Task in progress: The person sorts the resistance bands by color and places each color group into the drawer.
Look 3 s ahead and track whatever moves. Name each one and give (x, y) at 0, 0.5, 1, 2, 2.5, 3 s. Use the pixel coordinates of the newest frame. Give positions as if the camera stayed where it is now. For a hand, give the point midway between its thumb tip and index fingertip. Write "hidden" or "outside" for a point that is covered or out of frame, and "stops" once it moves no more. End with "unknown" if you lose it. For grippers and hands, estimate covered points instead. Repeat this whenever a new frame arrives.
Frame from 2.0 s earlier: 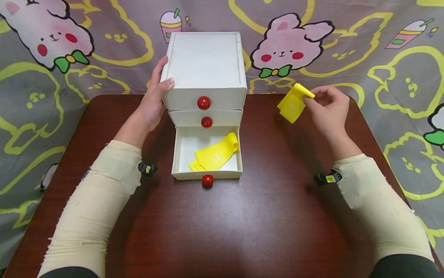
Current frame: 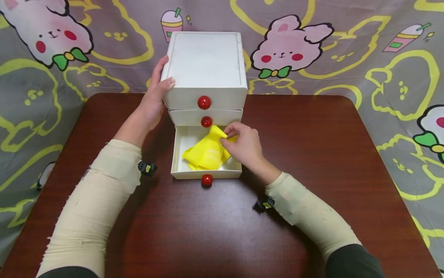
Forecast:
white drawer with red knob: (207, 157) (207, 157) (207, 157) (207, 155) (207, 146) (208, 139)
right hand: (222, 137) (231, 144) (224, 171) (208, 178) (207, 164) (208, 149)

